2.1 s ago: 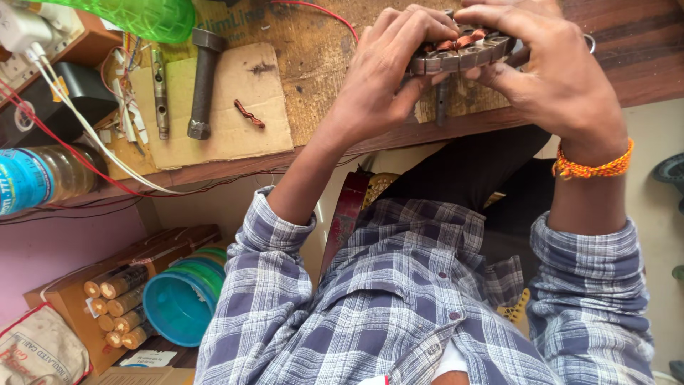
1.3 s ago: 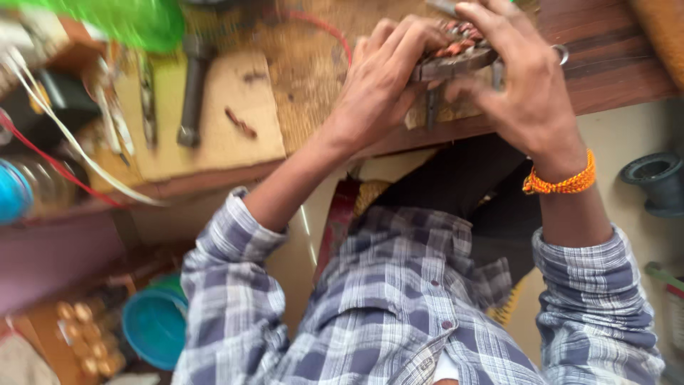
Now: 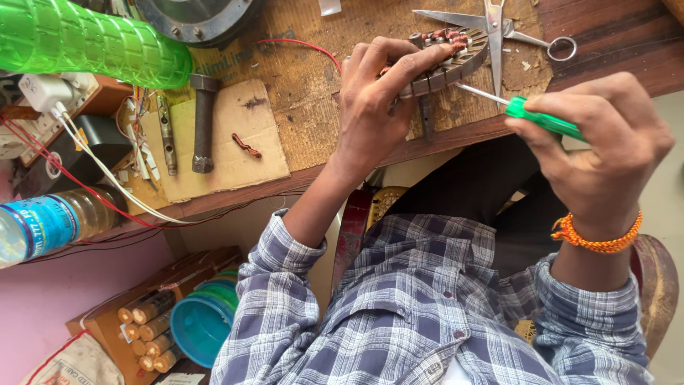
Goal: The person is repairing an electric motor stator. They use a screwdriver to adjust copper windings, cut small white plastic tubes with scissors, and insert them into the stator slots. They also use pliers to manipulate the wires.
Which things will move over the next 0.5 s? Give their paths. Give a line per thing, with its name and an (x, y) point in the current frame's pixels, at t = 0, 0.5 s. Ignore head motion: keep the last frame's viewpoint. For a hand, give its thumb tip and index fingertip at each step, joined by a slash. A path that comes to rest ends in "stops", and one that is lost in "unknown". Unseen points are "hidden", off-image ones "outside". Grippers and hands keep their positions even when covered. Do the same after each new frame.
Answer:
left hand: (412, 82)/(445, 44) (427, 77)/(456, 42)
right hand: (521, 125)/(543, 110) (511, 121)/(533, 92)

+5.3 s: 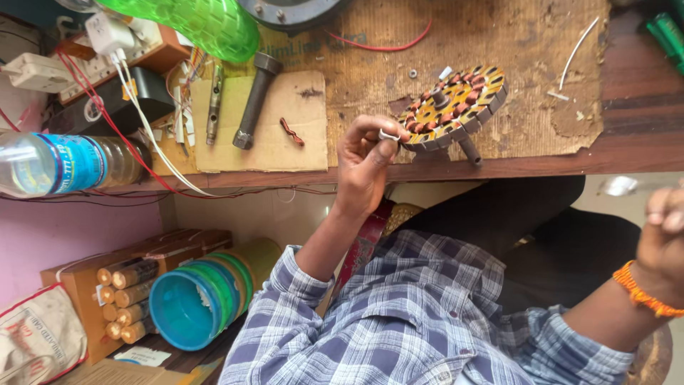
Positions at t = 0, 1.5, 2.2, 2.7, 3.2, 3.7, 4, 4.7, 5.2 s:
steel scissors: hidden (640, 70) (657, 190) (464, 194) (503, 264) (678, 294) (679, 272) (569, 249) (529, 239)
small white plastic insulation piece: (389, 136) (452, 43) (424, 78) (480, 148) (555, 199) (577, 228) (569, 234) (556, 207) (549, 213)
left hand: (390, 142)/(389, 129) (437, 48)/(451, 32) (415, 80)/(430, 74) (466, 142)/(481, 143) (543, 196)/(556, 195) (559, 226)/(567, 220) (558, 237)/(562, 227) (551, 199)/(551, 196) (544, 205)/(546, 202)

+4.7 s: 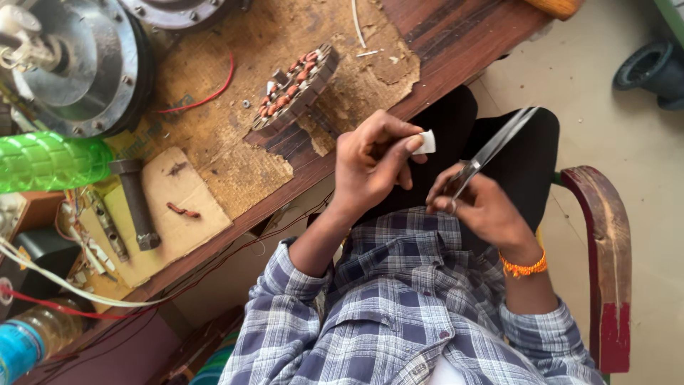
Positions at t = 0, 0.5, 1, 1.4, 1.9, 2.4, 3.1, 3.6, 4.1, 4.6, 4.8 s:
steel scissors: (477, 164) (438, 176) (443, 178) (444, 173) (438, 167) (441, 161) (528, 150) (451, 164) (415, 182) (427, 181) (428, 178)
small white plastic insulation piece: (424, 142) (429, 148) (432, 150) (433, 148) (423, 145) (422, 141) (449, 167) (419, 152) (404, 148) (418, 155) (415, 152)
left hand: (415, 138)/(416, 134) (418, 145)/(422, 140) (421, 145)/(425, 140) (421, 144)/(424, 140) (413, 140)/(417, 137) (408, 137)/(413, 134) (444, 178)/(446, 155) (409, 150)/(411, 146) (396, 147)/(397, 142) (409, 153)/(411, 148) (406, 150)/(409, 144)
right hand: (436, 199)/(434, 188) (428, 248)/(415, 215) (450, 253)/(418, 208) (456, 248)/(423, 199) (444, 238)/(428, 203) (446, 228)/(439, 207) (453, 174)/(472, 161) (420, 211)/(416, 182) (404, 253)/(393, 196) (415, 254)/(402, 203) (416, 246)/(408, 209)

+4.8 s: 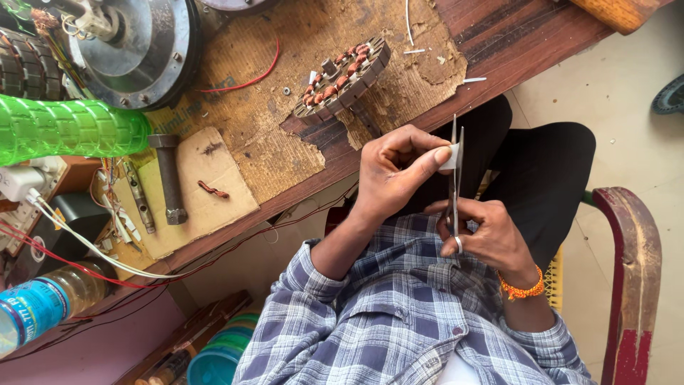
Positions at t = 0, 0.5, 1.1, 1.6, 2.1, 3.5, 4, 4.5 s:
steel scissors: (456, 184) (461, 189) (518, 176) (570, 169) (626, 193) (609, 119) hidden hidden
small white plastic insulation piece: (450, 156) (450, 164) (536, 103) stops
left hand: (441, 154)/(444, 148) (444, 157)/(447, 159) (453, 151)/(457, 145) (452, 169)/(446, 145) (450, 144)/(453, 150) (589, 163)/(607, 154) (603, 125)/(599, 125) (611, 108)/(587, 126)
right hand: (437, 251)/(431, 214) (446, 254)/(440, 219) (474, 240)/(463, 201) (519, 178)/(517, 157) (572, 172)/(579, 162) (590, 124)/(614, 121) unknown

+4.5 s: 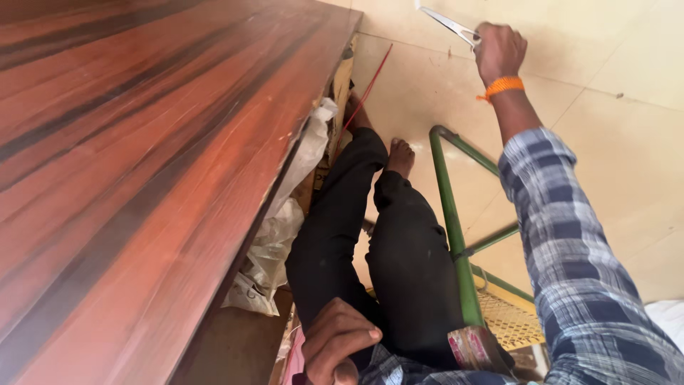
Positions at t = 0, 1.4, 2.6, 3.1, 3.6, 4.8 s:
small white plastic insulation piece: (418, 4) (306, 173) (353, 167) (367, 173) (347, 171) (385, 149)
left hand: (355, 371)/(375, 329) outside outside outside outside outside

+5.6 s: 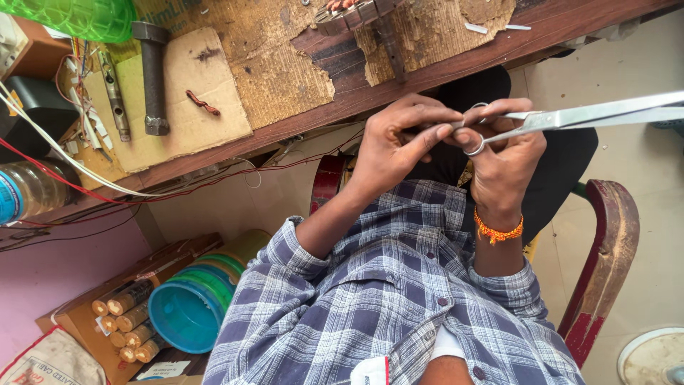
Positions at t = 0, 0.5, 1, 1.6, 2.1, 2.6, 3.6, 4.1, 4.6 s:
steel scissors: (543, 121) (515, 114) (442, 147) (441, 139) (440, 139) (513, 133) (567, 115) (445, 151) (447, 153)
small white plastic insulation piece: (457, 124) (444, 120) (439, 114) (433, 109) (431, 108) (420, 84) (459, 139) (444, 122) (441, 125)
left hand: (448, 132)/(455, 114) (438, 120)/(442, 110) (432, 111)/(436, 107) (427, 105)/(429, 104) (426, 104)/(429, 104) (414, 88)/(419, 83) (448, 136)/(455, 120) (431, 118)/(440, 109) (435, 120)/(440, 112)
right hand: (459, 132)/(488, 113) (451, 149)/(459, 130) (423, 214)/(418, 177) (430, 209)/(421, 171) (428, 206)/(421, 169) (464, 191)/(453, 152) (470, 145)/(489, 117) (420, 215)/(420, 178) (423, 218)/(421, 185)

